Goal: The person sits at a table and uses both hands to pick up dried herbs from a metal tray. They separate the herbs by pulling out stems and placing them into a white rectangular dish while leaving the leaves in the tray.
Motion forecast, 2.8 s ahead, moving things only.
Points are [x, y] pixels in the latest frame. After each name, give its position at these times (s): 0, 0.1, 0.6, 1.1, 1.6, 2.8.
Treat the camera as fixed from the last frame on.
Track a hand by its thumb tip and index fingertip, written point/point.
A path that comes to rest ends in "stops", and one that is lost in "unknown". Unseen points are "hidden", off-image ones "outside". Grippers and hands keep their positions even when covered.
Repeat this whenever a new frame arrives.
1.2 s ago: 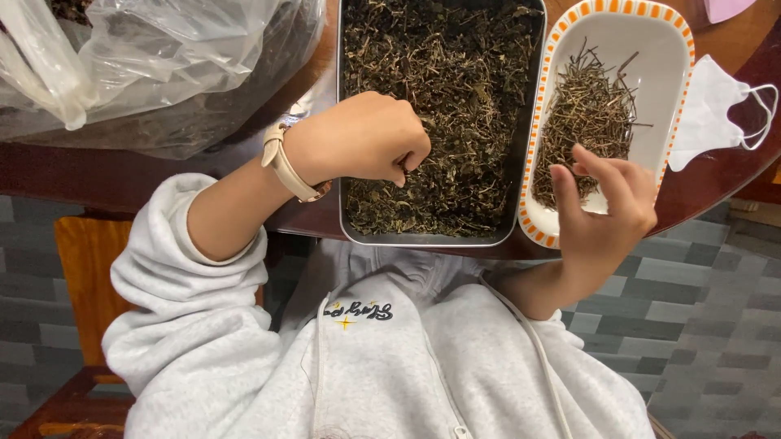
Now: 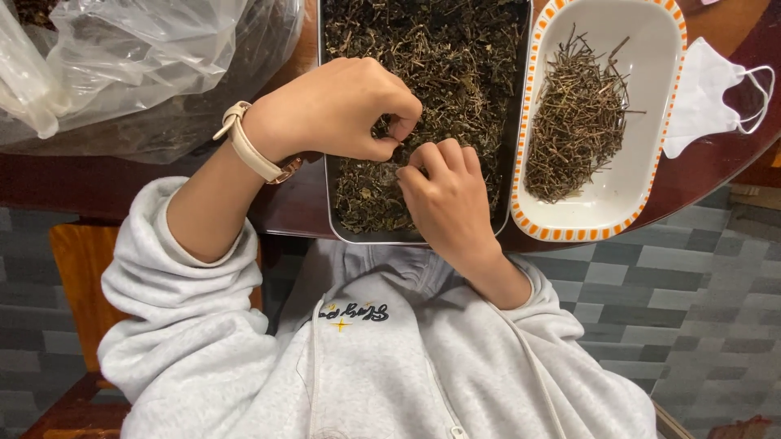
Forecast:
small dried herb sprig: hidden hidden [405, 151] [416, 178] [427, 176] [427, 175]
left hand: [384, 132]/[382, 137] [385, 130]/[384, 138] [395, 132]/[394, 144] [403, 176]/[399, 167] [422, 180]/[428, 175] [422, 168]/[420, 173]
right hand: [401, 166]/[415, 182] [408, 167]/[418, 183] [407, 174]/[414, 183] [426, 179]/[430, 183] [428, 179]/[435, 186] [427, 172]/[437, 181]

